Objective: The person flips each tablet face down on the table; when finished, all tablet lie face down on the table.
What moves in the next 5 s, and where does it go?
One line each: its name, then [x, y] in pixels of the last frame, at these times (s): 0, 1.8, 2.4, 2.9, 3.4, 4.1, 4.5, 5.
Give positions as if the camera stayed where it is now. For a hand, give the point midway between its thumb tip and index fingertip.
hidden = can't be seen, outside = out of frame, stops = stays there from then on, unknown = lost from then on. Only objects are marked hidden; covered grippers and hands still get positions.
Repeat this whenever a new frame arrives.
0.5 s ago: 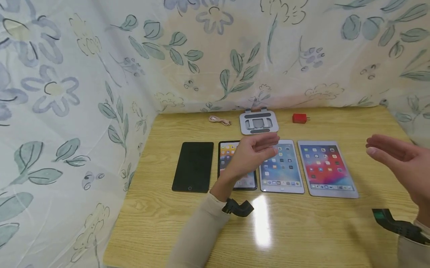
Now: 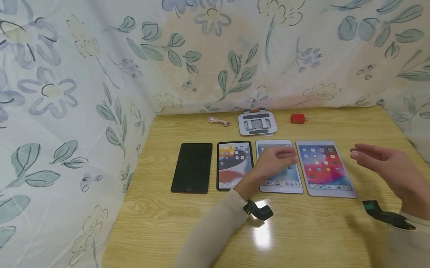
large rose-gold tablet with white bezel: [325, 168] [334, 169] [337, 167] [336, 165] [328, 163] [316, 160] [308, 161] [312, 163]
left hand: [300, 156] [316, 168] [332, 156] [352, 142] [343, 137] [322, 131] [312, 131] [305, 138]

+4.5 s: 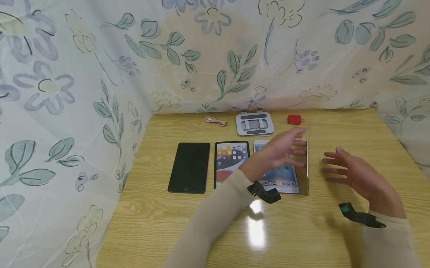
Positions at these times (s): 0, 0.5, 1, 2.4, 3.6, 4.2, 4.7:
large rose-gold tablet with white bezel: [305, 162] [309, 163] [317, 166] [323, 167] stops
left hand: [309, 132] [303, 138] [307, 144] [314, 155] [279, 152] [258, 156] [258, 154]
right hand: [332, 152] [335, 155] [342, 156] [349, 156] [329, 152] [308, 153] [300, 156]

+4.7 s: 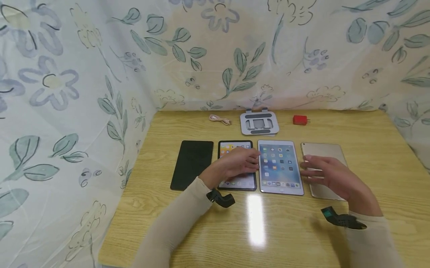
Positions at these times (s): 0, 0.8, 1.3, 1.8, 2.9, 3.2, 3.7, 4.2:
gold tablet with white bezel: [280, 167] [282, 165] [287, 165] [285, 165] [276, 163] [270, 163] [265, 165] [267, 165]
left hand: [262, 154] [265, 155] [276, 154] [303, 147] [281, 142] [271, 140] [262, 141] [259, 144]
right hand: [306, 158] [309, 152] [309, 147] [303, 146] [280, 141] [274, 140] [278, 150] [285, 157]

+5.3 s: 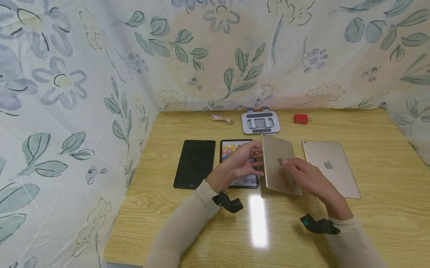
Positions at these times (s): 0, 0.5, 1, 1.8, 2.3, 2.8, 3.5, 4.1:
left hand: [266, 148] [271, 151] [270, 151] [243, 153] [215, 155] [216, 157] [219, 158] [224, 160]
right hand: [285, 163] [289, 162] [290, 164] [284, 154] [274, 152] [264, 154] [263, 154] [262, 151]

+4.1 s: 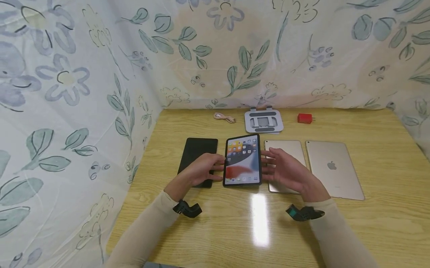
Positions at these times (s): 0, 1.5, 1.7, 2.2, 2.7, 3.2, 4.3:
gray tablet with black bezel: [243, 160] [249, 159] [247, 159] [239, 157] [236, 157] [234, 158] [242, 162]
left hand: [226, 159] [259, 148] [252, 144] [240, 139] [234, 139] [227, 138] [229, 151]
right hand: [264, 150] [260, 148] [256, 146] [244, 145] [242, 145] [246, 155] [246, 164]

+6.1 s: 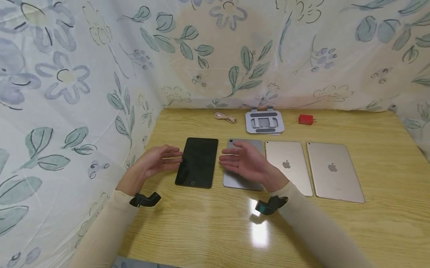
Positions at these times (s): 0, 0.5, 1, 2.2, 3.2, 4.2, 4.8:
left hand: [177, 149] [177, 152] [182, 151] [211, 151] [201, 140] [186, 140] [184, 141]
right hand: [229, 148] [225, 150] [224, 150] [217, 146] [212, 138] [207, 149] [211, 153]

